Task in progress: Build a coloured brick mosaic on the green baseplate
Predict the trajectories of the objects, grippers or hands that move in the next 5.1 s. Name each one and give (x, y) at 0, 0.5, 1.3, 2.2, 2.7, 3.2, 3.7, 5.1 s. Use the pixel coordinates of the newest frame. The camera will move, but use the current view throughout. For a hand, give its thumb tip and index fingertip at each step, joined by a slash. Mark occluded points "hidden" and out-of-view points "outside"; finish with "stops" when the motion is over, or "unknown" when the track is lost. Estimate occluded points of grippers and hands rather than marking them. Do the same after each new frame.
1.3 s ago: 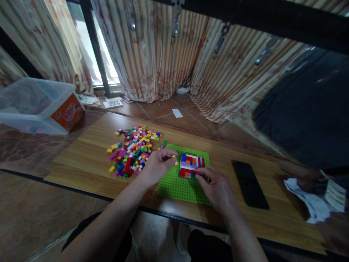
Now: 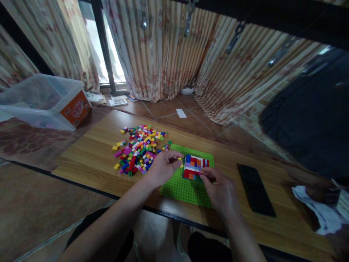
long yellow brick: (181, 165) (182, 166) (186, 171) (188, 173) (189, 173) stops
left hand: (182, 163)/(185, 161) (183, 165)/(184, 162) (189, 175)/(188, 173) (184, 172)/(185, 175) (186, 172)/(186, 173) (186, 172)/(186, 174) (178, 155)/(177, 161) (121, 126)/(121, 130)
right hand: (201, 175)/(200, 173) (202, 168)/(206, 166) (208, 169)/(207, 163) (192, 174)/(191, 175) (193, 176)/(190, 176) (193, 187)/(189, 174) (203, 175)/(198, 167) (156, 173)/(154, 174)

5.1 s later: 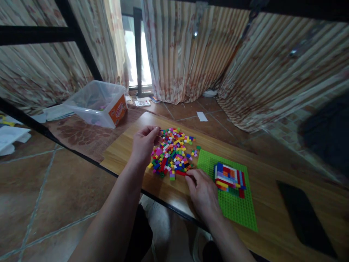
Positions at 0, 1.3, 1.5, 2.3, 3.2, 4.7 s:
long red brick: (181, 173) (179, 171) (179, 171) (182, 171) (191, 173) (191, 173)
left hand: (163, 128)/(160, 132) (162, 151)/(168, 143) (163, 150)/(166, 145) (165, 145)/(167, 143) (211, 164)/(212, 156) (210, 162)/(204, 161)
right hand: (188, 176)/(185, 177) (183, 174)/(181, 172) (185, 174)/(182, 173) (188, 174)/(184, 174) (211, 161)/(205, 162) (205, 162)/(203, 163)

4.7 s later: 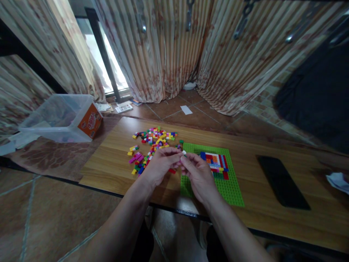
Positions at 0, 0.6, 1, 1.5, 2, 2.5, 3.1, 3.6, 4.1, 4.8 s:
long white brick: (184, 153) (180, 154) (170, 147) (168, 147) (192, 163) (221, 173) (211, 174) (212, 174) (212, 173) (210, 167)
small green brick: (183, 156) (181, 157) (178, 161) hidden hidden hidden hidden hidden hidden hidden
left hand: (187, 155)/(183, 155) (183, 156)/(179, 157) (174, 148)/(170, 151) (170, 144)/(168, 154) (193, 157)/(188, 168) (205, 163)/(201, 169) (208, 173)/(204, 175) (207, 173)/(204, 174) (206, 173)/(203, 173) (208, 173)/(207, 170)
right hand: (182, 157)/(182, 157) (178, 159)/(178, 161) (174, 162)/(176, 164) (175, 169)/(173, 158) (195, 164)/(189, 160) (224, 173)/(221, 170) (212, 175)/(210, 177) (213, 175)/(211, 179) (217, 170)/(215, 172) (231, 156)/(225, 157)

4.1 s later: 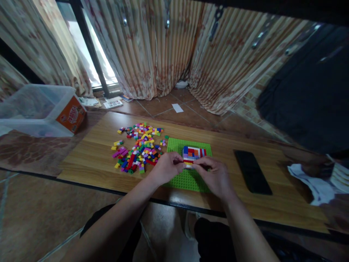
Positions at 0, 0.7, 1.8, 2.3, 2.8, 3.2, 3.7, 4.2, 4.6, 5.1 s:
green baseplate with brick mosaic: (189, 164) (194, 167) (198, 170) (195, 166) stops
long white brick: (189, 165) (185, 157) stops
small yellow brick: hidden hidden hidden hidden hidden (174, 146) (188, 152) (188, 159) (191, 161) hidden
left hand: (186, 166)/(183, 166) (188, 167)/(188, 164) (189, 164)/(193, 160) (148, 144)/(151, 140) (142, 144)/(147, 146) (174, 148)/(174, 149) (192, 153)/(190, 155) (188, 160)/(189, 162) (192, 162)/(195, 164) (192, 161)/(192, 157)
right hand: (195, 163)/(194, 165) (209, 151)/(205, 151) (206, 154)/(206, 155) (204, 152)/(205, 155) (203, 152)/(204, 154) (192, 152)/(191, 146) (190, 154)/(190, 153) (215, 145)/(215, 143) (214, 144)/(213, 144) (211, 146)/(210, 145)

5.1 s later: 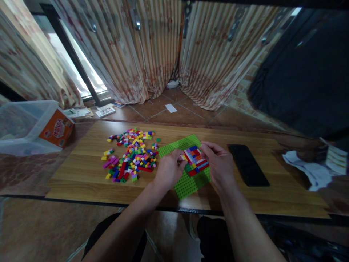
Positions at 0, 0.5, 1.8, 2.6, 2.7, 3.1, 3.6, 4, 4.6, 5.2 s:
left hand: (185, 162)/(185, 158) (184, 160)/(181, 153) (180, 162)/(183, 154) (180, 161)/(183, 156) (179, 160)/(183, 156) (179, 160)/(183, 155) (180, 160)/(184, 154) (183, 165)/(187, 151) (159, 154)/(166, 144) (131, 148)/(136, 142)
right hand: (201, 145)/(201, 143) (197, 149)/(194, 147) (183, 158)/(181, 159) (186, 157)/(185, 156) (186, 157)/(185, 155) (186, 157)/(185, 157) (191, 154)/(189, 154) (201, 154)/(204, 151) (190, 153)/(194, 146) (144, 162)/(144, 160)

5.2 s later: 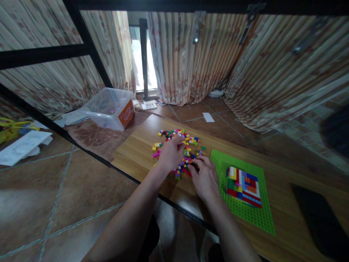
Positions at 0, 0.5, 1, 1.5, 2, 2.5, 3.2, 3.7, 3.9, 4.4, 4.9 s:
small orange brick: hidden (197, 155) (208, 159) (203, 156) (199, 155) (203, 160) (198, 160) hidden hidden hidden hidden
small black brick: hidden (198, 159) (209, 161) (219, 165) (202, 165) hidden hidden hidden hidden hidden hidden
yellow and blue brick piece: hidden hidden hidden hidden hidden (163, 132) (163, 132) (162, 132) (161, 132) (161, 131) (207, 156)
left hand: (183, 146)/(188, 142) (198, 158)/(197, 161) (213, 163)/(209, 165) (206, 160)/(205, 160) (197, 159)/(201, 159) (205, 160)/(202, 168) (200, 155)/(195, 165) (170, 138)/(173, 136) (158, 135)/(159, 128) (161, 136)/(163, 131) (204, 157)/(203, 156)
right hand: (190, 164)/(189, 161) (197, 162)/(196, 157) (208, 164)/(207, 160) (219, 168)/(219, 159) (202, 168)/(198, 161) (204, 163)/(200, 159) (202, 164)/(198, 162) (201, 165)/(197, 163) (201, 165)/(197, 163) (202, 165)/(198, 165) (211, 158)/(207, 154)

